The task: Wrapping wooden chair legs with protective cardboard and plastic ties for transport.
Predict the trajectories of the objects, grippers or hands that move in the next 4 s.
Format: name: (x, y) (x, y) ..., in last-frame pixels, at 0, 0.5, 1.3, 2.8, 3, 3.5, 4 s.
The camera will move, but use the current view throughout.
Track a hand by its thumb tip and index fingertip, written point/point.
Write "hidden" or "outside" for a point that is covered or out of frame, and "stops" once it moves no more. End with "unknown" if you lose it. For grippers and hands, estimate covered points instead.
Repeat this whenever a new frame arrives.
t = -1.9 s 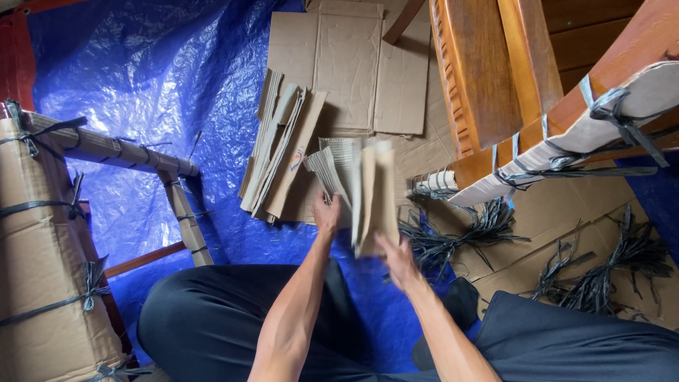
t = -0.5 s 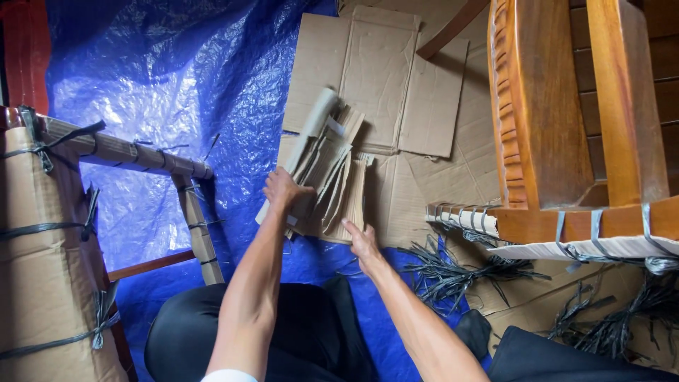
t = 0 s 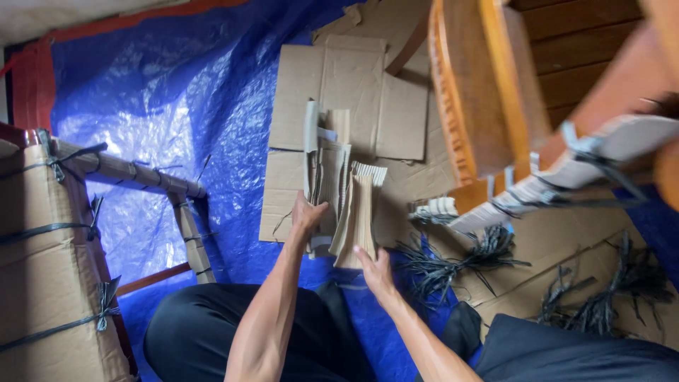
stack of folded cardboard strips: (324, 175) (416, 293) (561, 61) outside stops
curved corrugated cardboard wrap: (359, 215) (521, 330) outside (579, 137) (632, 57) (667, 97) outside
left hand: (327, 206)/(310, 193) (394, 360)/(384, 321) (613, 93)/(522, 91) (581, 65)/(575, 70) (657, 107)/(616, 91) outside/(635, 150) (455, 302)/(448, 278)
right hand: (356, 246)/(378, 244) (485, 361)/(487, 347) outside (558, 204)/(542, 188) (571, 192)/(553, 189) (596, 220)/(608, 195) outside

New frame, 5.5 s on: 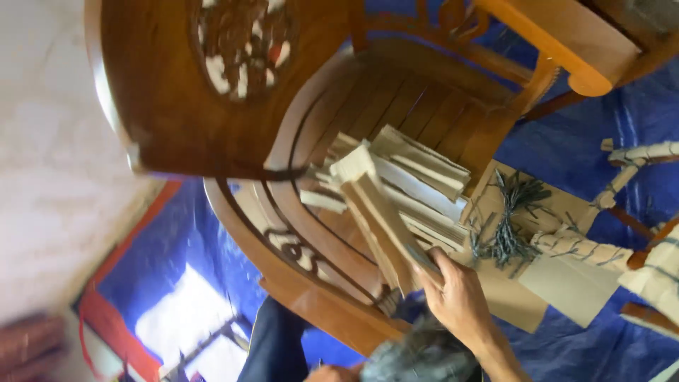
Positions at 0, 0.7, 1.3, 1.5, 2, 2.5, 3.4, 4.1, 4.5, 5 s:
curved corrugated cardboard wrap: (380, 223) (452, 208) (448, 238) (434, 252) (438, 254) (442, 256) (360, 333) (351, 302) (356, 311) (399, 310)
bundle of dark plastic ties: hidden outside outside (337, 320) (346, 215) (355, 222) outside stops
carved wooden armchair: (371, 138) (371, 138) (371, 138) (371, 138) (371, 138) (371, 138) (371, 138) (392, 186) (384, 195) (392, 215)
right hand: (420, 266)/(424, 257) (478, 271)/(487, 255) (476, 269)/(481, 250) (481, 276)/(482, 264) (473, 286)/(478, 272) (466, 282)/(472, 264) (407, 349)/(379, 340) (409, 338)/(398, 335) (406, 347)/(408, 350) (449, 374)/(449, 356)

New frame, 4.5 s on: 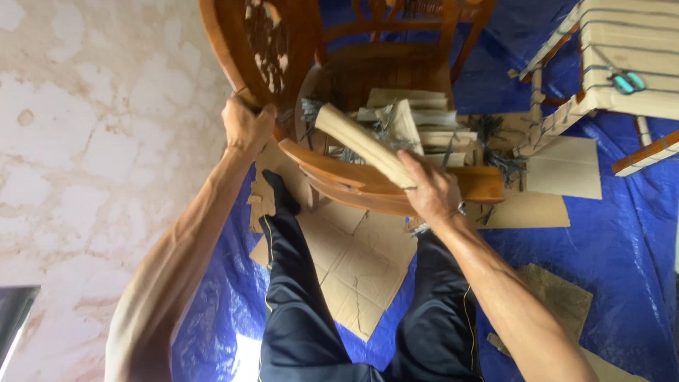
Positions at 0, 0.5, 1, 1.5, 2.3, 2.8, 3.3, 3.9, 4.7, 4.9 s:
curved corrugated cardboard wrap: (366, 146) (394, 140) (380, 152) (372, 170) (347, 214) (353, 207) (351, 209) (344, 208) (355, 201) (357, 206)
carved wooden armchair: (366, 93) (373, 93) (345, 114) (342, 107) (344, 117) stops
single plastic tie: hidden hidden hidden hidden (393, 248) (413, 220) (410, 225) (363, 215) (378, 244) (376, 232)
left hand: (268, 111)/(265, 95) (276, 122)/(260, 102) (264, 162)/(244, 148) (296, 199)/(281, 195) (310, 205)/(288, 212) (324, 198)/(293, 204) (321, 208)/(303, 207) (340, 214)/(327, 187) (385, 222)/(372, 187) (383, 226)/(374, 187)
right hand: (406, 168)/(405, 153) (440, 173)/(433, 155) (431, 176)/(420, 155) (424, 179)/(407, 163) (407, 204)/(377, 210) (427, 195)/(382, 197) (404, 224)/(384, 194) (363, 222)/(359, 190) (389, 253)/(381, 259) (378, 230)/(374, 231)

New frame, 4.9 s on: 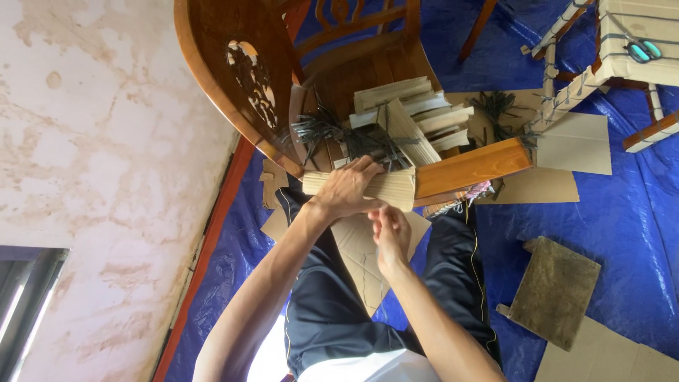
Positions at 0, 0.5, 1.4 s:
single plastic tie: (378, 212) (362, 223) (359, 229)
left hand: (386, 207)/(377, 168) (393, 200)/(381, 161) (376, 166)/(377, 167)
right hand: (379, 211)/(375, 211) (379, 194)/(381, 191) (381, 194)/(375, 193)

